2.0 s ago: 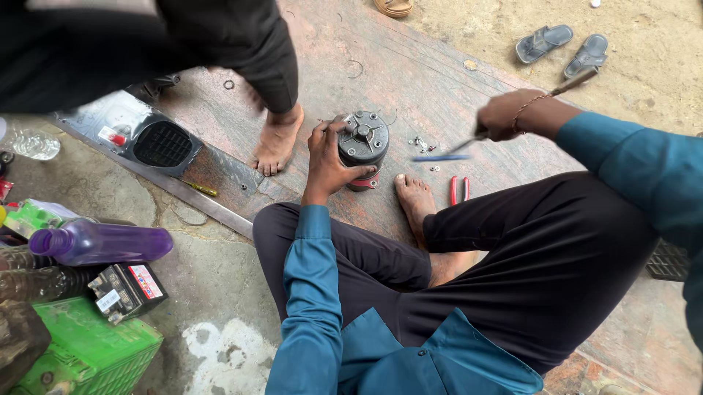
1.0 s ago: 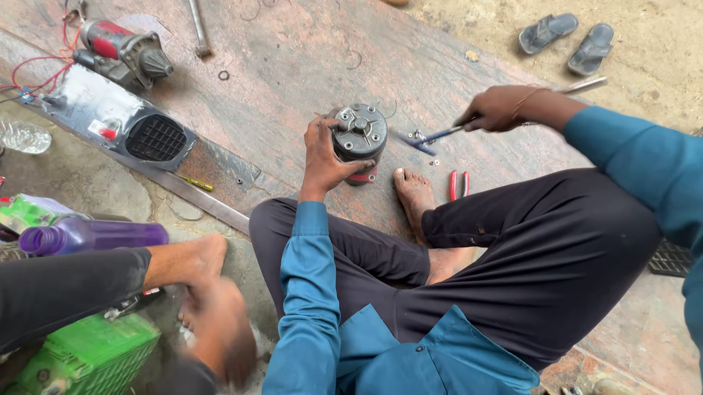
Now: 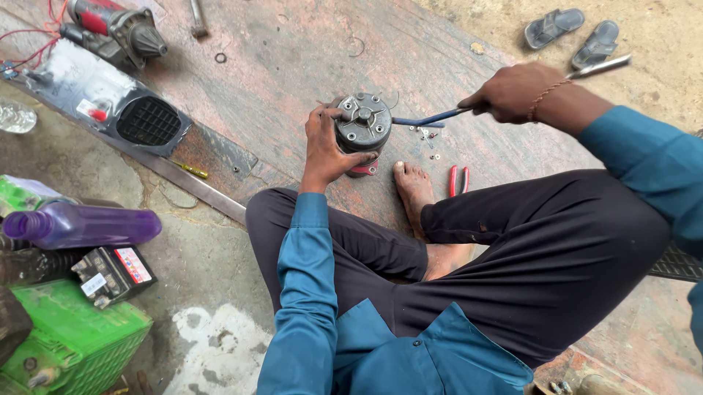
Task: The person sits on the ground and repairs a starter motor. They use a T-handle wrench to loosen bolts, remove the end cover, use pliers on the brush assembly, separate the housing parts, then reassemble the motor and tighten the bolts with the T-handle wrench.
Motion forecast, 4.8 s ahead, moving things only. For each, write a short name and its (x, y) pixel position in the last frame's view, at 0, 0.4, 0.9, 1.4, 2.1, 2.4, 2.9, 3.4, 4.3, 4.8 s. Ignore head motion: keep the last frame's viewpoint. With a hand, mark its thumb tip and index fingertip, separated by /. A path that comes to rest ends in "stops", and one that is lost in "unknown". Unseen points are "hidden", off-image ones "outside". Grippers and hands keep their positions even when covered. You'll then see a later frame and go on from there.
blue T-handle wrench: (467, 110) (485, 111) (474, 111) (493, 118) (464, 69) (484, 95) (439, 169) (449, 153) (482, 156) (479, 131)
round grey end cover: (364, 117) (372, 115) (369, 113) (368, 113) (368, 114) (366, 114) (378, 113) (391, 106) (295, 113) (302, 126)
starter motor body with brush plate: (361, 154) (369, 148) (366, 148) (366, 148) (365, 150) (346, 101) stops
left hand: (374, 157)/(344, 115) (381, 154)/(353, 114) (380, 152)/(350, 111) (380, 154)/(350, 114) (379, 153)/(348, 112) (386, 154)/(356, 105) (396, 139)/(389, 83) (407, 134)/(386, 73) (316, 120)/(280, 84) (314, 143)/(295, 106)
right hand: (504, 106)/(479, 108) (500, 112)/(480, 110) (499, 110)/(483, 110) (506, 117)/(489, 115) (482, 76)/(459, 68) (490, 100)/(485, 89) (442, 176)/(435, 172) (442, 163)/(433, 156) (393, 149)/(389, 143) (475, 139)/(475, 132)

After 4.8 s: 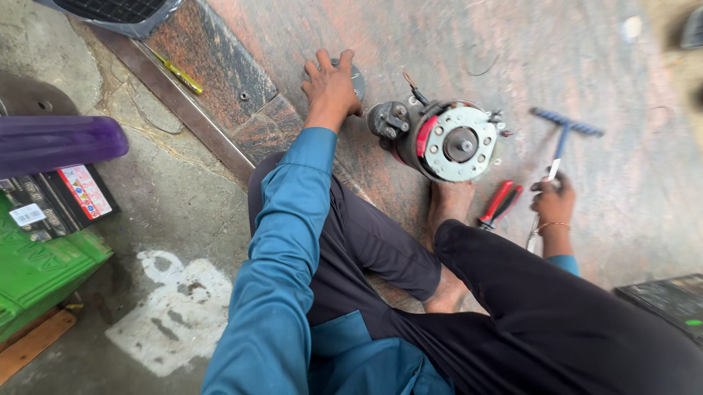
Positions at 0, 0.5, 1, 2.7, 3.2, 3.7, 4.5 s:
round grey end cover: (349, 83) (324, 91) (324, 91) (324, 91) (324, 91) (336, 92) (355, 93)
left hand: (358, 111)/(350, 49) (280, 91)/(274, 61) (272, 83)/(268, 83) (301, 84)/(278, 74) (306, 71)/(292, 64) unknown
right hand: (542, 172)/(546, 161) (544, 197)/(553, 182) (512, 201)/(518, 187) (523, 206)/(523, 200) (525, 197)/(530, 194) (524, 198)/(530, 197) (532, 198)/(537, 197)

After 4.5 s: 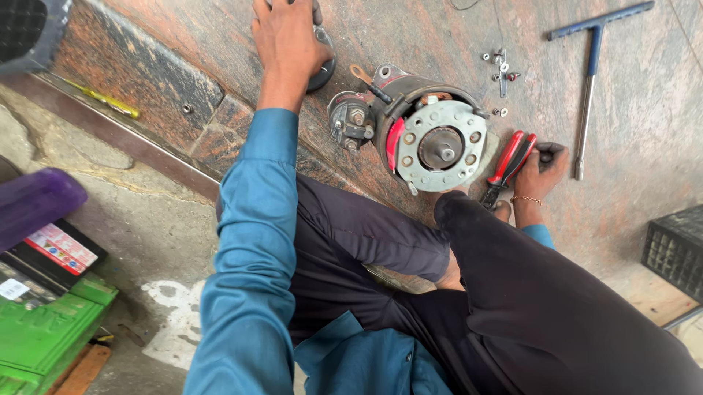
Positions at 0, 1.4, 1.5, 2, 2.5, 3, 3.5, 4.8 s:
round grey end cover: (316, 57) (314, 92) stops
starter motor body with brush plate: (431, 137) (431, 137) (431, 137) (431, 137) (431, 137) (431, 137) (391, 150) (409, 78)
red-handled pliers: (506, 167) (506, 167) (506, 167) (506, 167) (506, 167) (506, 167) (496, 181) (501, 151)
red and white insulating paper piece: (394, 144) (416, 265) (423, 264) (433, 261) (241, 145) (200, 173) stops
grey insulating paper piece: (489, 154) (476, 190) (536, 234) (437, 235) (217, 156) (194, 164) (166, 174) (166, 174)
left hand: (322, 45)/(312, 13) (395, 267)/(380, 261) (411, 263)/(401, 261) (415, 258)/(406, 251) (231, 153)/(217, 146) (275, 164)/(237, 132) (412, 192)/(329, 163) (383, 129)/(306, 42)
right hand: (538, 137)/(545, 136) (482, 192)/(492, 185) (523, 232)/(525, 218) (446, 243)/(453, 236) (435, 212)/(437, 198) (448, 184)/(452, 175) (472, 191)/(504, 187) (471, 154)/(524, 126)

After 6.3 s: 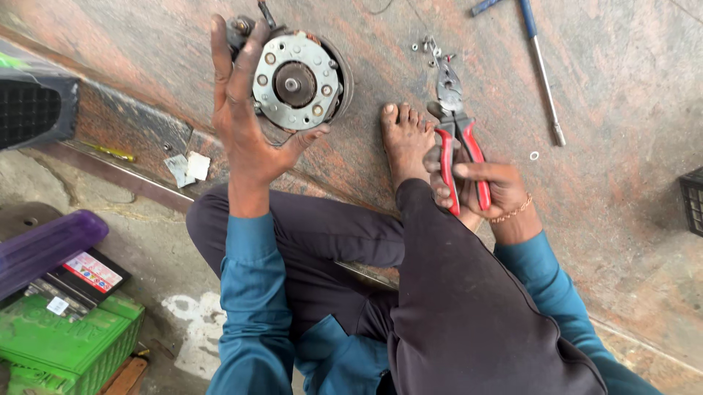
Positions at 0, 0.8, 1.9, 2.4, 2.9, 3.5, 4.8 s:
red-handled pliers: (456, 129) (407, 135) (407, 130) (405, 129) (398, 138) (401, 118) (385, 144)
left hand: (333, 133)/(254, 51) (338, 134)/(259, 48) (338, 130)/(259, 49) (338, 129)/(258, 49) (334, 151)/(254, 42) (327, 152)/(257, 56) (327, 149)/(258, 59)
right hand: (466, 177)/(437, 128) (424, 168)/(416, 128) (453, 169)/(435, 99) (446, 165)/(430, 98) (421, 175)/(394, 109) (421, 152)/(384, 104) (394, 169)/(381, 113)

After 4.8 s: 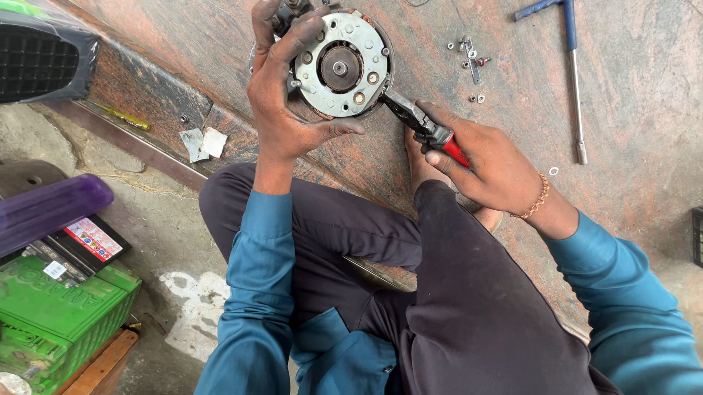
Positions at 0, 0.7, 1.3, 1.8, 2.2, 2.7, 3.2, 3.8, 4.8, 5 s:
starter motor body with brush plate: (339, 66) (341, 64) (342, 64) (347, 62) (347, 58) (350, 57) (352, 54) (353, 54) (355, 51) (356, 49)
red-handled pliers: (434, 134) (418, 139) (403, 134) (506, 102) (427, 130) (433, 131) (432, 132) (412, 133) (416, 125) (423, 116)
left hand: (369, 135)/(317, 35) (378, 115)/(324, 32) (372, 118)/(323, 32) (372, 120)/(294, 56) (374, 111)/(358, 68) (382, 103)/(380, 74) (383, 95)/(388, 72) (383, 95)/(386, 73) (388, 121)/(371, 95) (394, 106)/(383, 92)
right hand: (430, 162)/(425, 104) (411, 166)/(412, 122) (411, 160)/(382, 144) (500, 141)/(467, 124) (422, 148)/(421, 131) (423, 153)/(427, 108) (421, 150)/(427, 101) (409, 151)/(395, 132) (437, 120)/(406, 137) (448, 109)/(417, 133)

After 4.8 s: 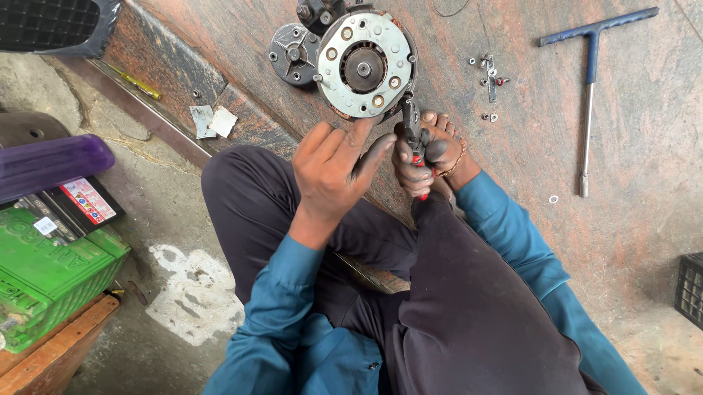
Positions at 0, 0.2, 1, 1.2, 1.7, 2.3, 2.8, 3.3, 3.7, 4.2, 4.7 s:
starter motor body with brush plate: (362, 66) (365, 64) (366, 64) (366, 63) (364, 65) (367, 59) (380, 45) (381, 43) (378, 44) (364, 54) (363, 54)
red-handled pliers: (416, 143) (424, 137) (437, 136) (481, 123) (450, 164) (452, 132) (446, 144) (444, 149) (465, 137) (457, 137) (468, 134)
left hand: (388, 139)/(374, 112) (396, 125)/(385, 111) (400, 133)/(393, 112) (410, 126)/(397, 109) (420, 119)/(397, 117) (400, 131)/(383, 128) (393, 133)/(381, 118) (372, 147)/(356, 123) (430, 111)/(322, 50) (341, 106)/outside (423, 117)/(314, 60)
right hand: (438, 142)/(405, 154) (450, 134)/(416, 152) (454, 156)/(425, 147) (492, 159)/(476, 116) (452, 181)/(447, 181) (442, 160)/(442, 150) (441, 172)/(445, 159) (440, 176)/(450, 163) (453, 165)/(457, 156) (450, 164)/(459, 157) (458, 159)/(460, 152)

